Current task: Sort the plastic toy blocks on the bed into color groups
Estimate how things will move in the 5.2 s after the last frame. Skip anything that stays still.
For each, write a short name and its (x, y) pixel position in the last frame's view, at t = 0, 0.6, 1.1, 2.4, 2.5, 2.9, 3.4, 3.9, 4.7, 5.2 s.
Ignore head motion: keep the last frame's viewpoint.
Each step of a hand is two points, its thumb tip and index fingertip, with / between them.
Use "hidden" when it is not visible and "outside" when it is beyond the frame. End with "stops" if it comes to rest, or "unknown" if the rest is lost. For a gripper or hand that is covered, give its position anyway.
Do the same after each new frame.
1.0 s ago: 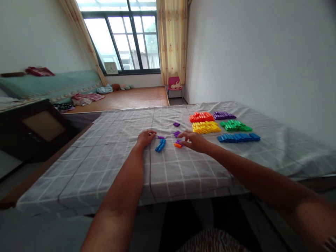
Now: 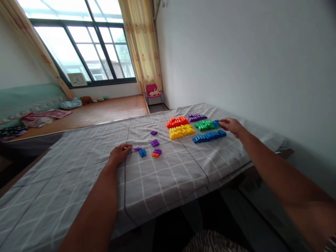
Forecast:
blue toy block: (216, 123) (223, 132) hidden hidden hidden hidden hidden hidden hidden hidden
purple toy block: (158, 151) (158, 151) (158, 151) (158, 151) (158, 151) (158, 151) (159, 152) (190, 118) hidden hidden
right hand: (216, 124)/(218, 123) (224, 128)/(224, 129) (167, 141)/(165, 140) (196, 132)/(199, 129) (200, 133)/(204, 130) (192, 134)/(196, 132) (164, 154)/(155, 154) (192, 122)/(190, 118) (178, 122)/(172, 120) (160, 145)/(153, 147)

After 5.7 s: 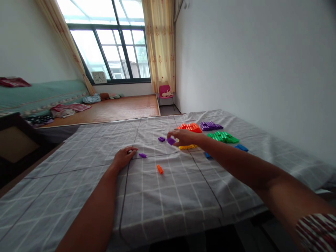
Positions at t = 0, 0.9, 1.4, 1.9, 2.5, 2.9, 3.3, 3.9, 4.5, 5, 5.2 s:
orange toy block: (160, 169) (160, 169) (161, 168) (182, 128) hidden hidden hidden hidden hidden hidden hidden
purple toy block: (162, 139) (162, 139) (162, 139) (162, 139) (161, 140) (169, 134) (207, 119) hidden hidden hidden hidden
small purple toy block: (142, 155) (142, 155) (142, 155) (142, 155) (142, 155) (142, 155) (142, 155) (142, 155) (144, 157) (197, 122) hidden
right hand: (178, 137)/(174, 133) (193, 133)/(189, 131) (163, 172)/(158, 171) (183, 131)/(178, 124) (165, 140)/(158, 139) (173, 136)/(167, 136) (208, 121)/(205, 119) (207, 120)/(202, 119) (147, 158)/(140, 160) (195, 128)/(193, 125) (208, 123)/(206, 117)

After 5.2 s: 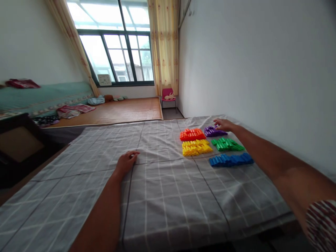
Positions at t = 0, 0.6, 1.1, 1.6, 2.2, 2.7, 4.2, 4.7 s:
bunch of blue toy blocks: (231, 160) (231, 160) (231, 160) (231, 160) (233, 160) (212, 159) (150, 152) (137, 155)
bunch of yellow toy blocks: (196, 147) (196, 147) (196, 147) (196, 147) (196, 147) (196, 147) (190, 146) (189, 144)
left hand: (138, 155)/(140, 154) (137, 154)/(136, 154) (159, 154)/(161, 153) (218, 168)/(217, 154) (216, 166)/(213, 154) (208, 166)/(208, 153) (160, 149)/(163, 145) (186, 158)/(185, 149)
right hand: (212, 129)/(210, 123) (236, 123)/(232, 125) (249, 136)/(245, 142) (255, 148)/(247, 151) (248, 165)/(234, 154) (212, 164)/(206, 156) (192, 151)/(188, 141) (199, 152)/(196, 139)

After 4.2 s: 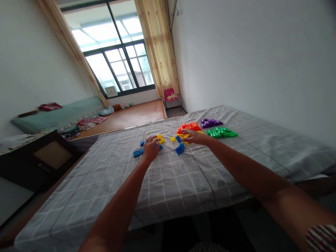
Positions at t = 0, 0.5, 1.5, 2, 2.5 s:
bunch of blue toy blocks: (151, 148) (141, 151) stops
bunch of yellow toy blocks: (183, 138) (185, 137) (157, 141) stops
bunch of orange toy blocks: (190, 127) (190, 127) (190, 127) (176, 132) (159, 138)
left hand: (158, 144)/(160, 140) (182, 150)/(181, 141) (152, 141)/(154, 133) (167, 145)/(172, 142) (176, 151)/(177, 148)
right hand: (184, 142)/(182, 134) (195, 143)/(192, 132) (172, 124)/(173, 121) unknown

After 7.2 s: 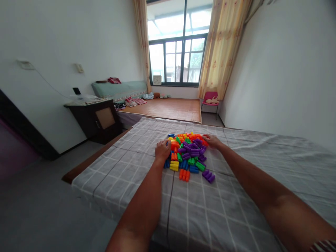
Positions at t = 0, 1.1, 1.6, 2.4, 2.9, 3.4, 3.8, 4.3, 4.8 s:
pile of mixed-color toy blocks: (187, 154) (191, 155) (202, 161) (199, 161) (208, 163) (202, 163) (205, 164) (199, 161) (210, 162)
right hand: (202, 138)/(202, 136) (221, 151)/(217, 148) (225, 149)/(218, 149) stops

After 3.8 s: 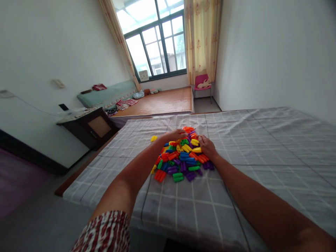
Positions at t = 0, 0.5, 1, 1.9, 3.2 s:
left hand: (188, 135)/(186, 139) (151, 171)/(151, 150) (176, 161)/(174, 143) (212, 180)/(216, 173) (170, 138)/(172, 135)
right hand: (199, 137)/(195, 138) (200, 139)/(197, 139) (199, 139)/(197, 139) (200, 134)/(195, 136) (190, 138)/(184, 136)

